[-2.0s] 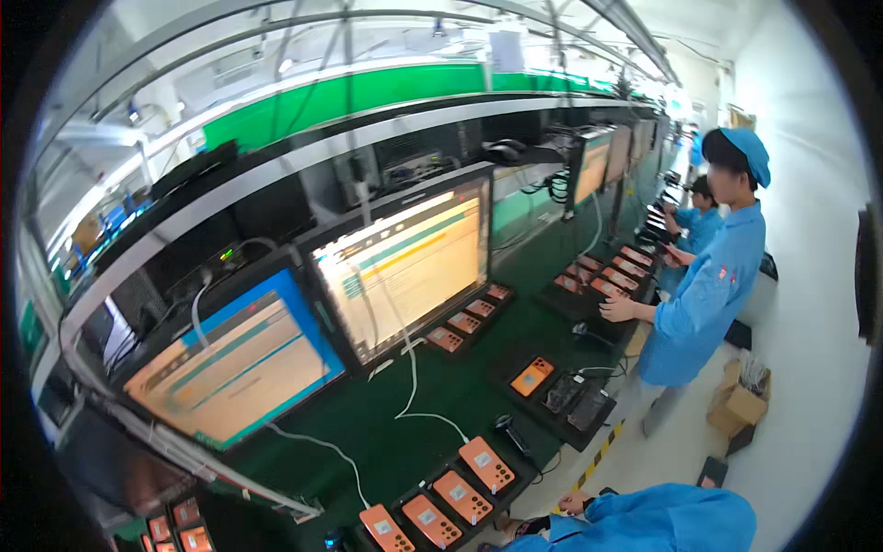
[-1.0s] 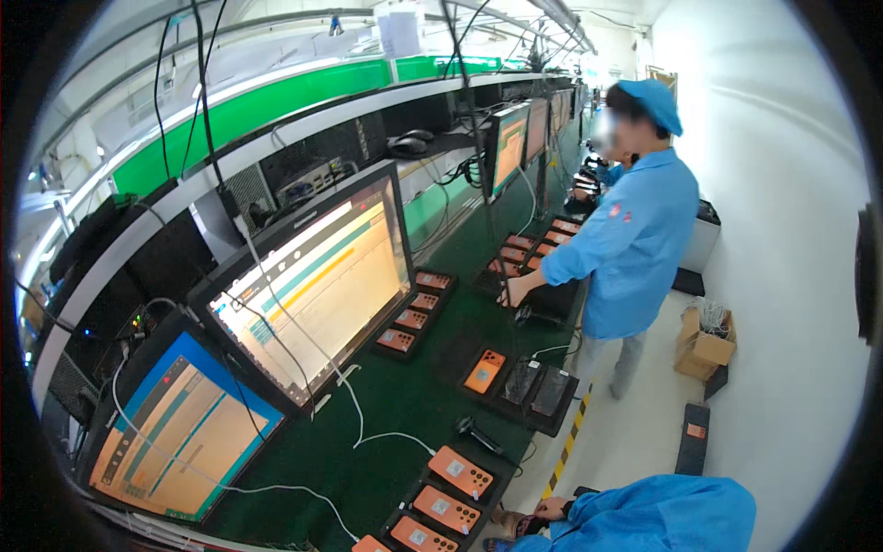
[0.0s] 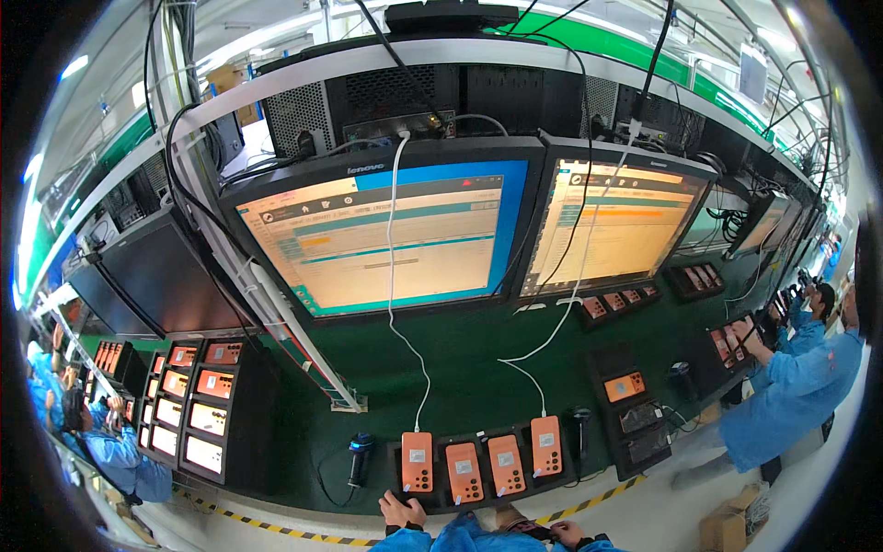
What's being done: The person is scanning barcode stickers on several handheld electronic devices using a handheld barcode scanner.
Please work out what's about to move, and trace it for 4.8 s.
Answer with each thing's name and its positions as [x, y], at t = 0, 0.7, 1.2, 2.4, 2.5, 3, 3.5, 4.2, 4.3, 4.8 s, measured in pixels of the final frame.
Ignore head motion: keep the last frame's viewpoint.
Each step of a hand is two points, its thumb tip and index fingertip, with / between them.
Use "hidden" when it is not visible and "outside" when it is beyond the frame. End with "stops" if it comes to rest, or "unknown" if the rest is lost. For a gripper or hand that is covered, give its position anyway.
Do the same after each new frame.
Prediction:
black and grey barcode scanner: [683, 378] [683, 378] [683, 378] [662, 385] [673, 382] [731, 359] [721, 352] [675, 380] [688, 362] [691, 362]
white USB cable: [741, 282] [741, 282] [741, 282] [741, 282] [740, 269] [720, 316] [728, 298] [719, 287] [728, 272] [732, 269]
left hand: [406, 504]/[387, 496] [413, 495]/[394, 487] [528, 510]/[530, 498] [659, 391]/[648, 393] [665, 391]/[660, 393] [723, 376]/[719, 380] [718, 364]/[715, 374] [679, 390]/[668, 391] [689, 373]/[681, 370] [707, 351]/[699, 337]
right hand: [550, 529]/[552, 527] [540, 532]/[540, 531] outside [738, 310]/[740, 297] [737, 295]/[735, 282] [757, 372]/[753, 381] [754, 356]/[756, 361] [734, 338]/[733, 344] [741, 335]/[740, 340] [737, 342]/[729, 344]

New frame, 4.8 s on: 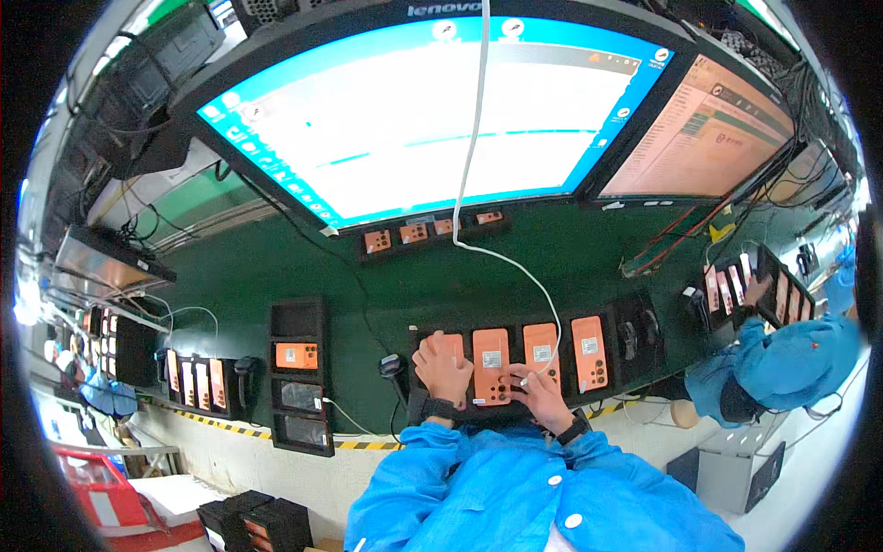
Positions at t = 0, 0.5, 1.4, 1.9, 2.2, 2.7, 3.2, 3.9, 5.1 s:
orange smartphone: [448, 353] [468, 372] [453, 351] [447, 367] stops
black barcode scanner: hidden hidden hidden hidden [605, 347] [597, 346] [606, 365] [630, 347] [612, 339]
white USB cable: [458, 243] [460, 220] [462, 230] [420, 232] stops
left hand: [461, 360]/[438, 334] [491, 373]/[454, 346] [477, 354]/[437, 331] [414, 391]/[401, 387] [410, 401]/[407, 401] [404, 415]/[386, 403] [524, 377]/[519, 364] [556, 382]/[553, 370] [582, 358]/[577, 344]
right hand: [529, 374]/[512, 368] [477, 355]/[477, 346] [503, 364]/[506, 343] [606, 372]/[610, 364] [602, 367]/[600, 366] [591, 361]/[593, 353] [604, 394]/[602, 381] [616, 376]/[614, 365] [629, 420]/[624, 422]

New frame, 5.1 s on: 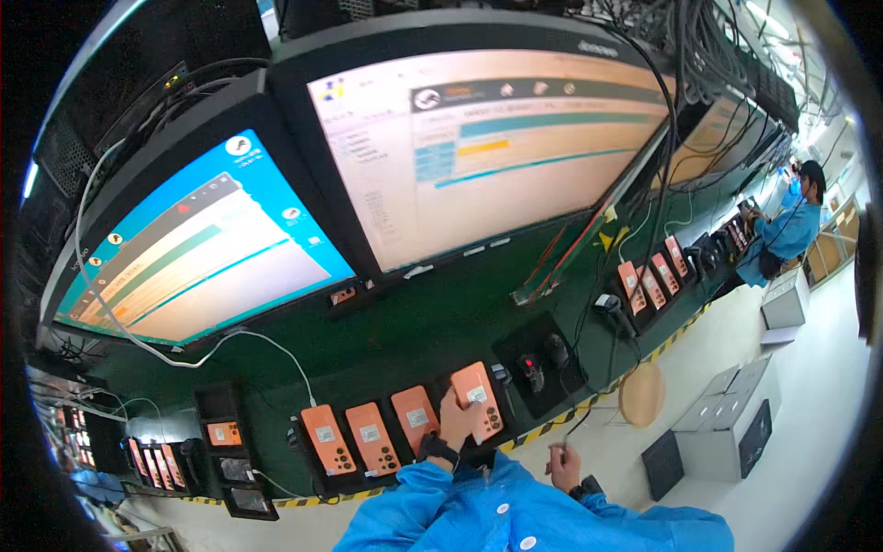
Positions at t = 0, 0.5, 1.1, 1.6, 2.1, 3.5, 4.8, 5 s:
orange smartphone: [477, 400] [478, 407] [489, 414] [489, 413] [492, 404] [463, 387] [461, 396] [461, 396]
thin black cable: [582, 417] [569, 397] [520, 337] [493, 333] [494, 326] hidden hidden hidden
left hand: [478, 401]/[471, 387] [480, 407]/[472, 398] [492, 420]/[486, 412] [491, 419]/[486, 412] [495, 412]/[487, 403] [421, 478]/[416, 471] outside outside
right hand: [553, 449]/[550, 451] [545, 407]/[542, 421] [513, 355]/[514, 341] [494, 336]/[490, 330] [498, 320]/[495, 323] [453, 366]/[455, 338] [469, 425]/[462, 405] [461, 433]/[458, 413]

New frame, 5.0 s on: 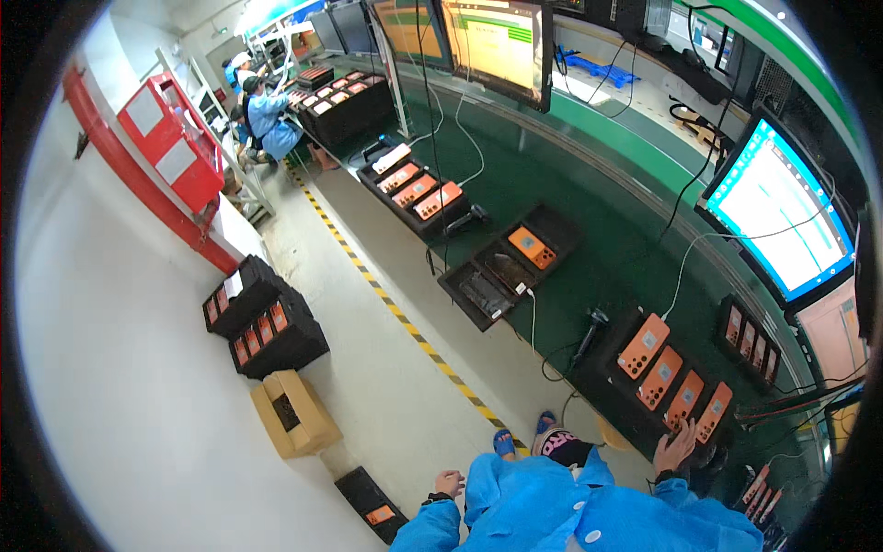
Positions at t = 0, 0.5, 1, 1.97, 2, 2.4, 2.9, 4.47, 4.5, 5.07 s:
black barcode scanner: [469, 218] [469, 218] [469, 218] [469, 218] [469, 218] [469, 218] [437, 208] [474, 217] stops
white USB cable: [457, 117] [457, 117] [457, 117] [456, 123] [455, 121] [428, 120] [471, 120] [461, 122] [455, 118] [416, 115]
left hand: [458, 473]/[457, 473] [430, 402]/[428, 398] [385, 433]/[388, 434] [320, 300]/[320, 302] [322, 286]/[321, 288] [349, 206]/[351, 207] [396, 186]/[400, 188] [413, 202]/[420, 199] stops
right hand: [667, 436]/[683, 423] [515, 354]/[512, 350] [468, 323]/[469, 322] [472, 201]/[474, 211] [474, 199]/[475, 209] [469, 207]/[475, 213] [429, 218]/[437, 224] [445, 203]/[442, 205] [438, 196]/[436, 199] [415, 185]/[418, 188]

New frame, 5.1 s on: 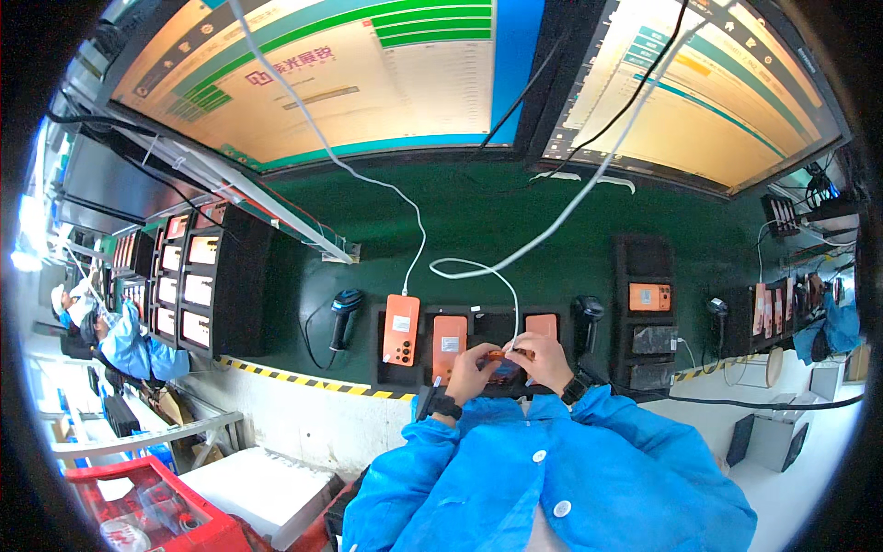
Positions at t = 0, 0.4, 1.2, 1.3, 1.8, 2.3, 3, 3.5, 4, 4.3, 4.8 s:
orange smartphone: [400, 330] [405, 318] [416, 336] [411, 344] [400, 346] stops
orange smartphone: [508, 360] [499, 338] stops
blue and black barcode scanner: [344, 312] [344, 312] [344, 312] [344, 312] [352, 310] [433, 359] [410, 351] [346, 311] stops
white USB cable: [433, 266] [476, 209] stops
white USB cable: [359, 175] [359, 175] [418, 191] [422, 177] [357, 208] [378, 203] [375, 208] [368, 212] [391, 194] [350, 205] [350, 204]
left hand: [497, 364]/[500, 351] [415, 336]/[397, 318] [422, 354]/[413, 335] [415, 353]/[407, 334] [360, 327]/[353, 322] [439, 380]/[428, 370] [414, 373]/[407, 366] [400, 329]/[390, 311] [448, 357]/[447, 345] [446, 361]/[444, 349] [453, 361]/[453, 349]
right hand: [512, 354]/[512, 350] [504, 306]/[513, 293] [490, 297]/[477, 312] [490, 309]/[487, 318] [469, 334]/[479, 347] [463, 333]/[466, 331] [459, 324]/[467, 336] [462, 341]/[472, 344] [459, 342]/[458, 340] [455, 349]/[453, 344] [459, 354]/[463, 347]

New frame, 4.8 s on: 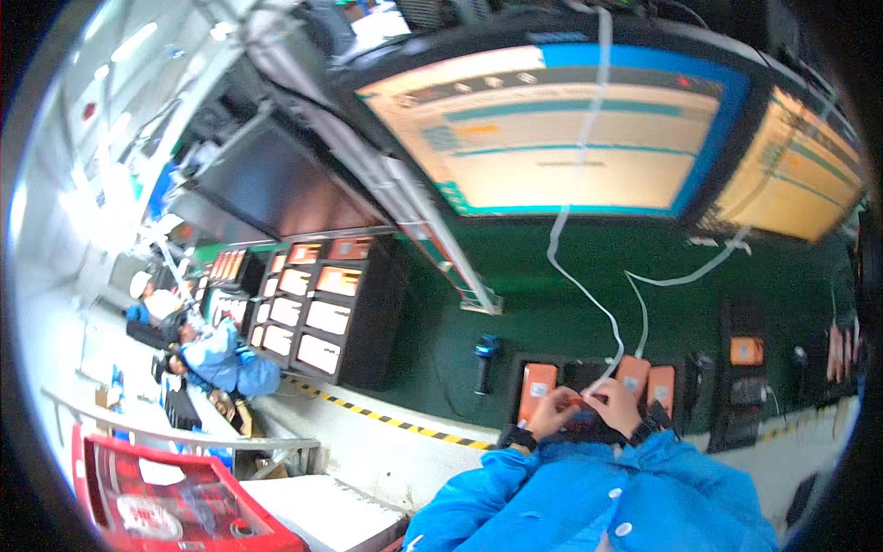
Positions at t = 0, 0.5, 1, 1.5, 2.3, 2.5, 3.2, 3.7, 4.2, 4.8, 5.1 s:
orange smartphone: [581, 406] [575, 386] stops
left hand: [577, 408]/[577, 397] [569, 391]/[562, 372] [523, 462]/[510, 456] [533, 469]/[530, 468] [548, 492]/[548, 491] [593, 490]/[590, 484] [657, 473]/[652, 470] [759, 451]/[757, 448] [779, 450]/[774, 445] [815, 365]/[814, 354] [812, 356]/[805, 346]
right hand: [589, 400]/[591, 394] [672, 408]/[688, 398] [661, 408]/[669, 401] [646, 434]/[650, 425] [673, 465]/[669, 462] [684, 476]/[680, 475] [708, 516]/[702, 515] [756, 489]/[753, 488] [739, 506]/[735, 505] unknown

